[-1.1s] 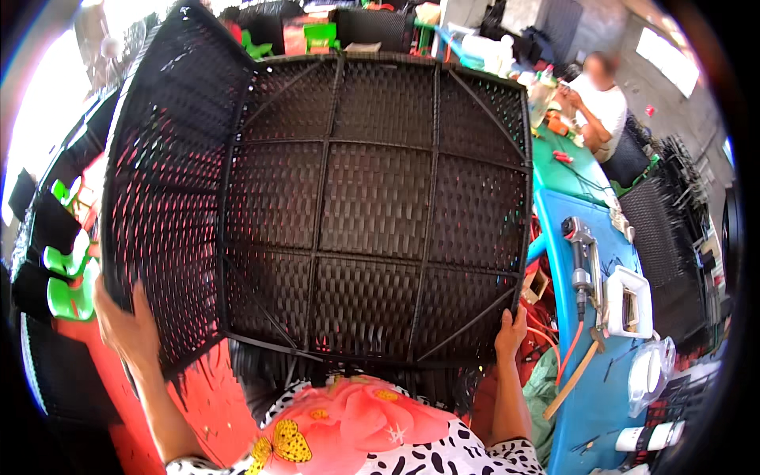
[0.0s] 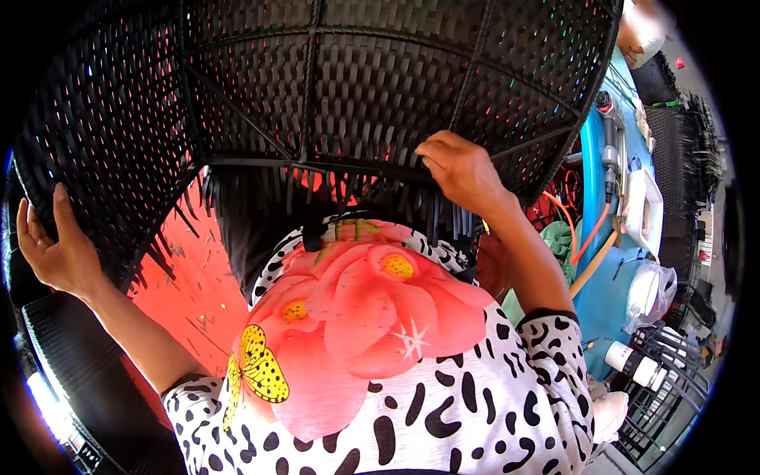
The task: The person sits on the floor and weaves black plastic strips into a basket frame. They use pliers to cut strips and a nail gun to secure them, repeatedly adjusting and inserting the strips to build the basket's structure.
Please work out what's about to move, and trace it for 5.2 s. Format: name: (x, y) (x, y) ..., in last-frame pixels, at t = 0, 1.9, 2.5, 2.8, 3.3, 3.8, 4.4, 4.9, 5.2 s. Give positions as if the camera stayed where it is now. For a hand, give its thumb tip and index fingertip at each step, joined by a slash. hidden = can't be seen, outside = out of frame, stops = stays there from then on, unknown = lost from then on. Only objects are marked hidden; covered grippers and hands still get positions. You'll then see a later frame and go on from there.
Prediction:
black woven wicker basket frame: (321, 77) (305, 131) (303, 125) (302, 122) (328, 117) (330, 118) (353, 123) (343, 87) (336, 94)
right hand: (430, 162)/(424, 154) (405, 156)/(389, 159) (411, 197)/(402, 186) (405, 150)/(402, 146) (531, 136)/(534, 149) (615, 284)/(613, 285) (612, 263)/(613, 261) (483, 116)/(482, 110) (437, 128)/(435, 120)

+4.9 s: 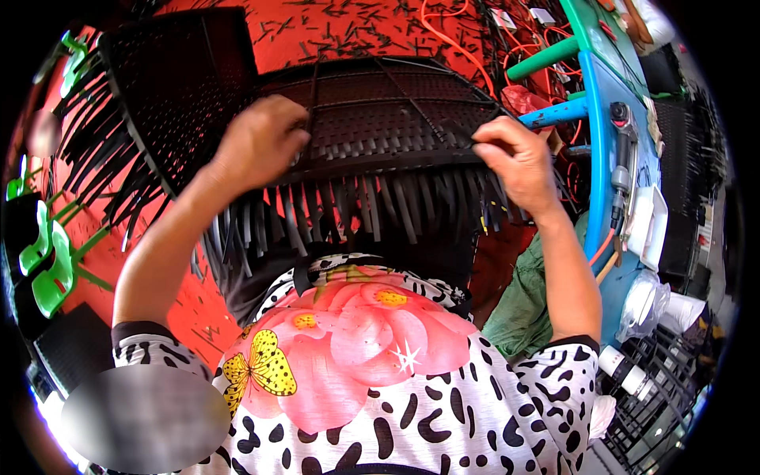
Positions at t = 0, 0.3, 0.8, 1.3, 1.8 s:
black woven wicker basket frame: (327, 119) (320, 125) (290, 145) (296, 131) (302, 131)
left hand: (295, 136)/(296, 110) (332, 180)/(332, 156) (314, 197)/(317, 167) (355, 171)/(342, 157) (353, 168)/(339, 157)
right hand: (482, 148)/(482, 141) (432, 161)/(429, 154) (402, 183)/(397, 181) (402, 166)/(399, 164) (399, 163)/(398, 157)

